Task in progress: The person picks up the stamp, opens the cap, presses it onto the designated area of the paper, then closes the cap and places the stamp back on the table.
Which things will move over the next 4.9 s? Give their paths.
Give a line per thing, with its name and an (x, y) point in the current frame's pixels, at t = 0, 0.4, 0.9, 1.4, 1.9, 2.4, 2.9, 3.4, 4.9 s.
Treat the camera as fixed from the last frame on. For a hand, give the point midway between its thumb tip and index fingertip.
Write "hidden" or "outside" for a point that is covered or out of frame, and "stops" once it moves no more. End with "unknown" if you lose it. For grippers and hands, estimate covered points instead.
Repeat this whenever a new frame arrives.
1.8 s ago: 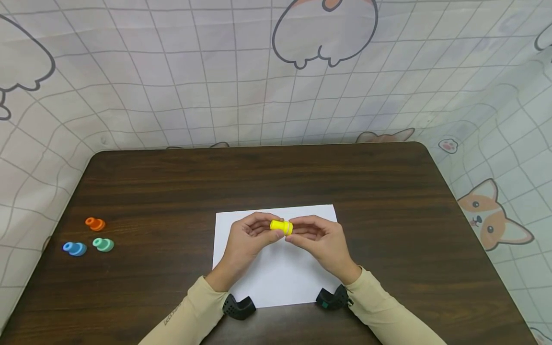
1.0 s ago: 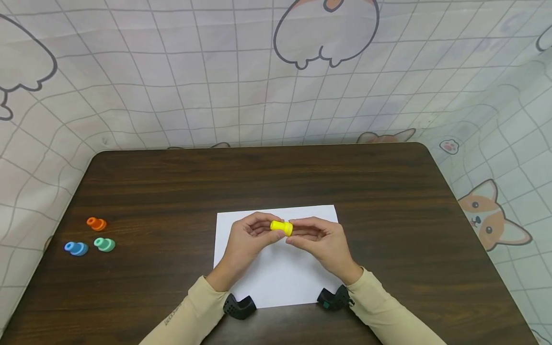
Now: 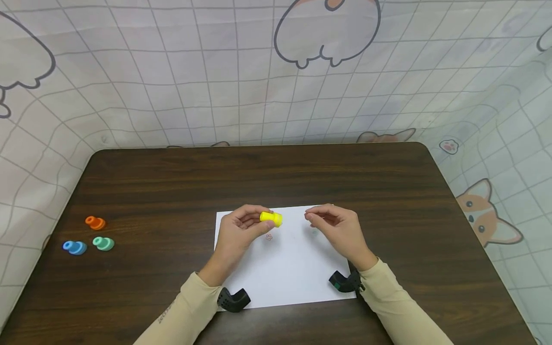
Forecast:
yellow stamp: (272, 218) (263, 216) (231, 220) (202, 225) (171, 232) (158, 234) (153, 234) (151, 234) (140, 235)
left hand: (271, 216) (262, 214) (233, 218) (204, 222) (177, 229) (164, 230) (161, 231) (158, 230) (147, 232)
right hand: (305, 215) (308, 216) (315, 220) (316, 229) (318, 237) unknown

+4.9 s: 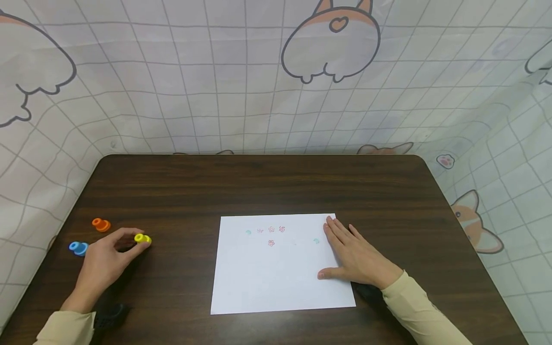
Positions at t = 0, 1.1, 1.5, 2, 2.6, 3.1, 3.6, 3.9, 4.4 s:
orange stamp: (100, 224) (100, 224) (100, 224) (100, 224) (100, 224) (101, 224) (98, 222) (98, 219) (102, 210)
left hand: (151, 235) (150, 231) (132, 217) (117, 208) (109, 213) (107, 215) (106, 218) (105, 214) (108, 206)

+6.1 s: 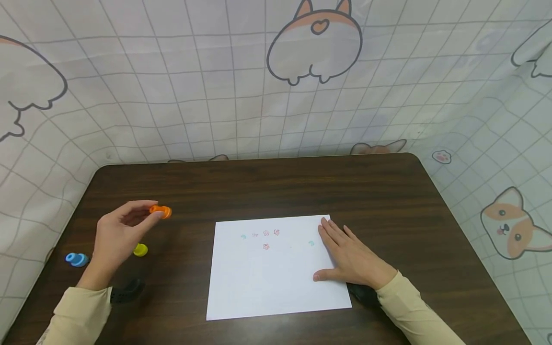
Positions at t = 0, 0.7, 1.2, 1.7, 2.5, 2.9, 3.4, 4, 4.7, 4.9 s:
orange stamp: (160, 211) (193, 214) (215, 220) (228, 224) (236, 230) (238, 232) (251, 244) (253, 244) (249, 238) (248, 238)
left hand: (164, 208) (196, 210) (216, 216) (228, 220) (235, 225) (237, 229) (250, 239) (253, 241) (250, 235) (249, 235)

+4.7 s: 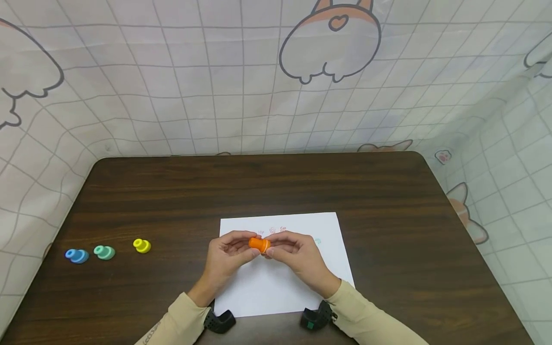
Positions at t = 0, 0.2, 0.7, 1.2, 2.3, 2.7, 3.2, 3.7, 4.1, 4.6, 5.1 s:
orange stamp cap: (267, 247) (266, 247) (265, 249) (268, 254) (274, 244) (280, 237) (284, 233) (289, 228) (290, 226) (291, 225) (298, 219)
right hand: (265, 243) (265, 243) (263, 247) (266, 251) (273, 243) (279, 237) (283, 233) (288, 228) (289, 227) (291, 226) (297, 221)

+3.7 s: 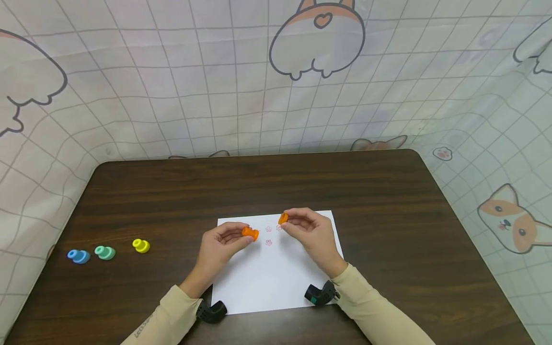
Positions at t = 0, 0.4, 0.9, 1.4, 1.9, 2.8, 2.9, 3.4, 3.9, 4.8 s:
orange stamp cap: (283, 218) (284, 217) (285, 215) (291, 210) (300, 202) (306, 197) (307, 196) (307, 196) (309, 195) (312, 193)
left hand: (251, 231) (250, 232) (251, 233) (255, 235) (258, 234) (261, 237) (261, 237) (262, 238) (262, 238) (260, 229)
right hand: (282, 218) (283, 217) (285, 216) (290, 212) (299, 203) unknown

